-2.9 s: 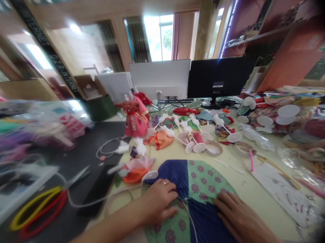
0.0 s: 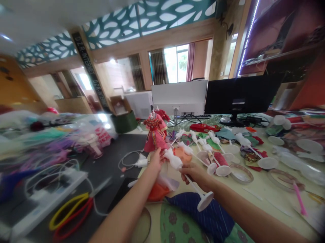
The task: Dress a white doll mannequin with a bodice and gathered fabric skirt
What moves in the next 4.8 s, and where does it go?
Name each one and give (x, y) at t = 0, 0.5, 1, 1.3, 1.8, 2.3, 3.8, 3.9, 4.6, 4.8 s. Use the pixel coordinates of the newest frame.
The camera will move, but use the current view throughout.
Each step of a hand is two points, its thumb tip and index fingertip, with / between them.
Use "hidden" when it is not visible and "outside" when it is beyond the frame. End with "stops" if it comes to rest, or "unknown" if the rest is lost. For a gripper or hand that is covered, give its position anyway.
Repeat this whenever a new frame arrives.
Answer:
white doll mannequin on stand: (180, 167) (182, 171) (202, 170) (209, 173) hidden hidden (258, 158) (255, 159) (237, 163) (239, 162)
green floral and navy striped fabric: (201, 221) (201, 221) (201, 221) (201, 221) (201, 221) (201, 221) (201, 221) (201, 221) (222, 233) (224, 236)
right hand: (179, 171)/(182, 174) (184, 176)/(186, 180) (206, 177)/(216, 189) (215, 178)/(228, 199) unknown

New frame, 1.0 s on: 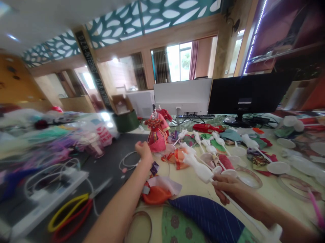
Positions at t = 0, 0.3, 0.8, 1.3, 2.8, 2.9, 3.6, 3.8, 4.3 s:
white doll mannequin on stand: (207, 175) (215, 179) hidden hidden (272, 164) (268, 165) (246, 168) (248, 167) (250, 175)
green floral and navy striped fabric: (203, 223) (203, 223) (203, 223) (203, 223) (203, 223) (203, 223) (222, 239) (225, 242) outside
left hand: (145, 139)/(141, 139) (157, 133)/(148, 131) (159, 134)/(154, 130) (158, 132)/(153, 128) (175, 167)/(175, 159) (180, 173)/(180, 165) outside/(220, 242) outside outside
right hand: (211, 182)/(222, 197) (222, 184)/(237, 209) unknown

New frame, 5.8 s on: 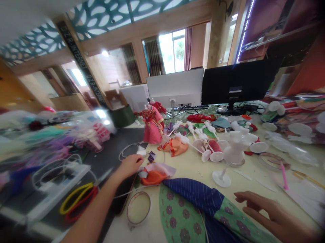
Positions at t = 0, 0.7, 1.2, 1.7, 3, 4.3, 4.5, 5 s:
purple patterned bodice strip: (151, 157) (156, 147) (203, 175) (214, 178) (218, 182) (233, 140) stops
left hand: (144, 160)/(143, 164) (152, 147)/(152, 151) (200, 170)/(208, 172) (199, 172)/(207, 178) (219, 181)/(210, 177) (226, 135)/(222, 135) stops
right hand: (243, 208)/(234, 197) (248, 212)/(238, 200) (224, 176)/(209, 164) (225, 198)/(220, 185) (231, 192)/(230, 192) (258, 141)/(257, 144) (256, 140)/(254, 143) (253, 140)/(249, 141)

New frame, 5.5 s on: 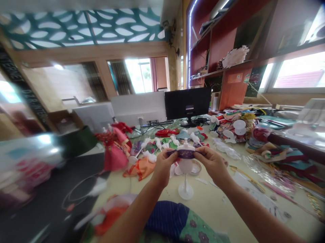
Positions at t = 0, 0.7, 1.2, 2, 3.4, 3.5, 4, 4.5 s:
white doll mannequin on stand: (186, 165) (186, 165) (186, 165) (187, 168) (190, 171) (191, 171) (188, 171) (186, 174)
purple patterned bodice strip: (185, 154) (185, 155) (185, 157) (185, 163) (186, 168) (186, 168) (180, 167) (183, 172)
left hand: (179, 151)/(176, 151) (180, 151)/(178, 151) (181, 151)/(181, 151) (187, 156)/(185, 142) (195, 158)/(197, 149) (194, 157)/(195, 150) (188, 174)/(181, 156) (185, 172)/(181, 158)
right hand: (193, 152)/(194, 154) (192, 152)/(192, 153) (191, 152)/(189, 154) (191, 159)/(191, 161) (194, 163)/(194, 170) (196, 164)/(194, 170) (192, 167)/(190, 170) (190, 169)/(188, 173)

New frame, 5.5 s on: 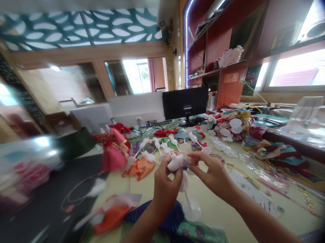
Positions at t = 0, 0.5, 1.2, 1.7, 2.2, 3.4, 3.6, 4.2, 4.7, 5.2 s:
white doll mannequin on stand: (181, 173) (181, 174) (180, 173) (180, 171) (182, 170) (180, 167) (173, 157) (173, 159) stops
purple patterned bodice strip: (185, 164) (187, 164) (188, 164) (187, 166) (183, 167) (178, 164) (172, 157) (171, 157) (171, 159) (172, 161)
left hand: (182, 167)/(175, 158) (183, 166)/(175, 156) (181, 167)/(176, 159) (182, 165)/(175, 158) (183, 164)/(178, 155) (180, 162)/(176, 150) (175, 157)/(171, 144) (174, 156)/(173, 146) (173, 158)/(171, 149) (173, 159)/(169, 148)
right hand: (191, 164)/(188, 157) (192, 161)/(193, 165) (195, 165)/(195, 167) (193, 167)/(192, 170) (192, 163)/(189, 167) (202, 159)/(196, 156) (208, 167)/(207, 171) (215, 181)/(213, 184) (196, 169)/(196, 170) (181, 162)/(180, 164)

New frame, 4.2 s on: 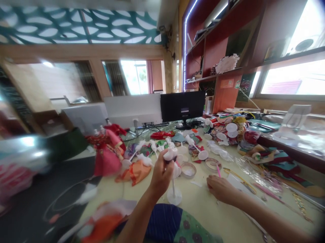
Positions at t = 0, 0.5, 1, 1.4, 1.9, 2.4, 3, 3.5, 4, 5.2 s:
left hand: (172, 160)/(172, 150) (171, 162)/(169, 153) (172, 163)/(168, 152) (173, 166)/(170, 154) (169, 164)/(166, 151) (172, 164)/(168, 153) (170, 163)/(165, 153) (170, 164)/(167, 153) (172, 165)/(169, 154) (174, 169)/(170, 152)
right hand: (213, 186)/(210, 189) (195, 174)/(194, 176) (180, 167)/(179, 169) (179, 164)/(179, 171) (181, 168)/(177, 165) (179, 165)/(178, 170) (178, 168)/(172, 166) (181, 168)/(179, 170) (179, 164)/(179, 170) (182, 166)/(180, 169)

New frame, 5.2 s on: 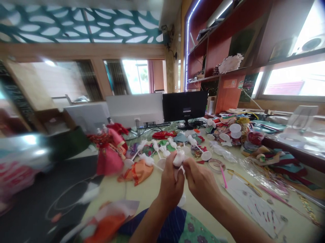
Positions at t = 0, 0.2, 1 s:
white doll mannequin on stand: (179, 166) (188, 166) (182, 168)
purple patterned bodice strip: (178, 167) (183, 163) (179, 161)

